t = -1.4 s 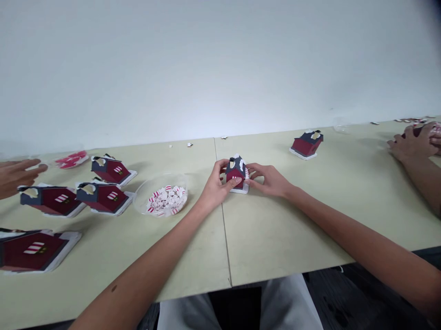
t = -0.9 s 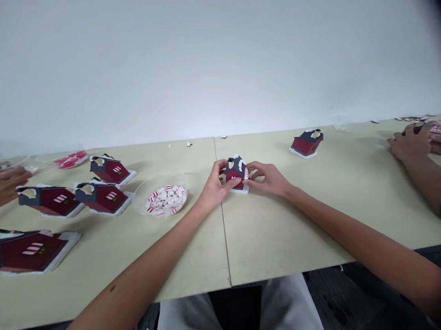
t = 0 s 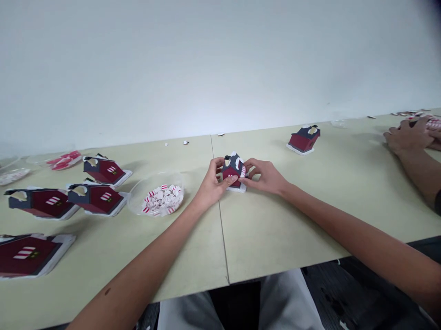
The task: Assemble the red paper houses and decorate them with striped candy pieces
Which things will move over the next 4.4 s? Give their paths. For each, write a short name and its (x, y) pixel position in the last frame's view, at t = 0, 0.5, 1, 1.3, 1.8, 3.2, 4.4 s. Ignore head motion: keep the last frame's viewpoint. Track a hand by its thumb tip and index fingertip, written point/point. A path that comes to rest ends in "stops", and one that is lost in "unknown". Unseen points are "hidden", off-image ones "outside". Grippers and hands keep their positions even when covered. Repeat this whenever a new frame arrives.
red paper house with dark roof: (304, 139) (304, 139) (304, 139) (304, 139) (304, 139) (304, 139) (287, 142)
left hand: (238, 176)/(227, 162) (237, 176)/(225, 163) (236, 176)/(225, 162) (236, 176)/(223, 162) (236, 175)/(223, 158) (236, 177)/(226, 157) (244, 183)/(229, 154)
right hand: (239, 181)/(242, 170) (239, 181)/(243, 172) (240, 179)/(243, 172) (239, 179)/(241, 170) (237, 177)/(233, 165) (237, 178)/(233, 167) (285, 143)/(299, 125)

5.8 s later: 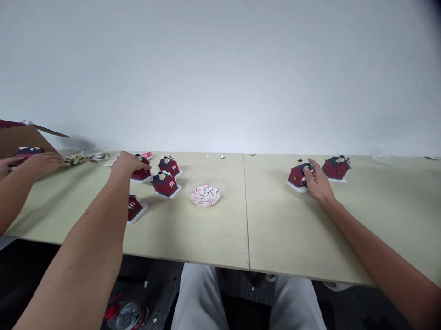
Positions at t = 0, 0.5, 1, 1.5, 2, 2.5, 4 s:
red paper house with dark roof: (300, 176) (296, 180) (294, 179) (281, 184) (275, 186) (273, 188) (272, 199)
red and white striped candy piece: hidden hidden hidden (262, 178) (261, 179) (260, 182) (275, 202)
right hand: (304, 169)/(307, 160) (295, 172)/(304, 164) (292, 174)/(294, 166) (284, 175)/(281, 170) (279, 175)/(275, 172) (277, 175)/(273, 172) (279, 180)/(271, 165)

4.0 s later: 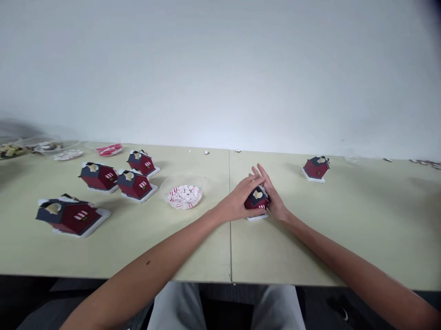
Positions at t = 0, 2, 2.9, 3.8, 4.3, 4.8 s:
red paper house with dark roof: (257, 201) (46, 197) stops
red paper house with dark roof: (316, 168) (298, 172) (258, 184) (257, 186) (253, 193) (253, 195)
red and white striped candy piece: hidden hidden hidden (237, 185) (242, 190) (243, 192)
left hand: (266, 214)/(266, 177) (191, 196)/(196, 193) (201, 179)/(200, 182) (241, 187)/(239, 185) (246, 193)/(242, 191) (247, 196)/(242, 194)
right hand: (266, 183)/(259, 166) (297, 172)/(305, 162) (254, 185)/(263, 163) (264, 174)/(260, 175) (262, 179)/(256, 179) (262, 180)/(255, 180)

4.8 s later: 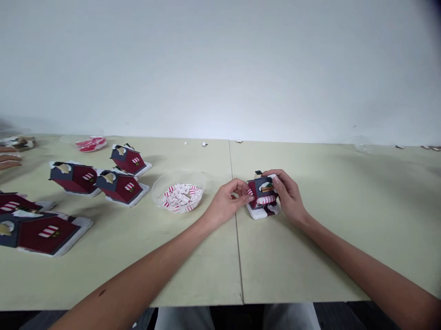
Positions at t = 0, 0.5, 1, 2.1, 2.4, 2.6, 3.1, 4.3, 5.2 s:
red paper house with dark roof: (263, 195) (266, 205) (262, 208) (253, 195) (251, 195) (250, 192) (248, 193) stops
red and white striped candy piece: (250, 192) (259, 209) (262, 218) (254, 202) (252, 202) (251, 199) (249, 201) (252, 206) (252, 205)
left hand: (256, 197)/(250, 194) (267, 218)/(258, 185) (272, 230)/(269, 183) (261, 206)/(252, 171) (262, 207)/(255, 173) (259, 204)/(255, 173) (257, 204)/(254, 173) (259, 213)/(258, 178) (261, 213)/(259, 179)
right hand: (274, 178)/(265, 178) (276, 183)/(264, 182) (276, 185)/(258, 177) (263, 187)/(257, 177) (262, 187)/(255, 178) (261, 187)/(254, 177) (260, 187)/(254, 178) (261, 188)/(251, 184) (259, 188)/(250, 180)

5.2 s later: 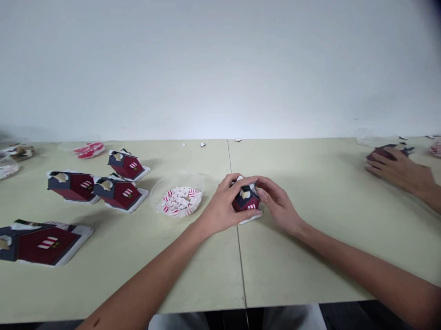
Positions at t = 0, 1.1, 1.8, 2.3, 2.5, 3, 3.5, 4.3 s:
red paper house with dark roof: (246, 198) (179, 129) (164, 156) stops
red paper house with dark roof: (388, 155) (322, 166) (294, 171) (286, 178) (285, 177) (281, 179) (272, 189) (240, 175)
red and white striped candy piece: (252, 206) (186, 131) (170, 156) stops
red and white striped candy piece: hidden hidden hidden hidden hidden hidden (186, 185) (234, 189)
left hand: (261, 215)/(258, 180) (192, 135)/(178, 108) (176, 146)/(161, 130) (190, 202)/(194, 200) (186, 203)/(192, 203) (181, 206)/(190, 203) (189, 190)/(187, 191) (239, 189)/(237, 185)
right hand: (258, 190)/(249, 181) (316, 159)/(331, 150) (284, 171)/(288, 155) (282, 174)/(287, 157) (282, 174)/(287, 157) (278, 176)/(282, 159) (269, 183)/(271, 165) (243, 181)/(243, 163)

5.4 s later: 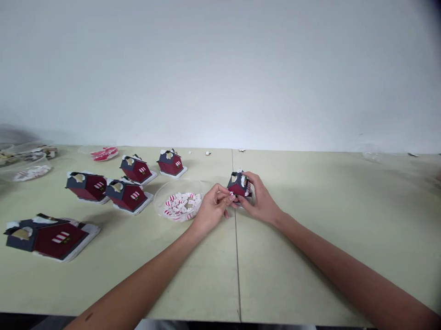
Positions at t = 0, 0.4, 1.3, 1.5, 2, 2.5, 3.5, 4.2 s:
red paper house with dark roof: (239, 187) (242, 188) (240, 188) (241, 190) (241, 192) (241, 192) (244, 205) (242, 211)
red and white striped candy piece: (232, 195) (234, 194) (233, 194) (234, 194) (239, 199) (240, 198) (251, 213) (250, 219)
left hand: (239, 196)/(229, 196) (237, 192)/(229, 195) (236, 193)/(227, 191) (237, 193)/(228, 192) (239, 198)/(230, 191) (242, 199)/(232, 180) (254, 217)/(250, 183) (252, 224)/(248, 188)
right hand: (240, 198)/(242, 175) (241, 197)/(242, 176) (242, 197)/(242, 176) (242, 197)/(242, 177) (246, 200)/(244, 179) (248, 196)/(243, 175) (255, 194)/(244, 186) (254, 197)/(241, 185)

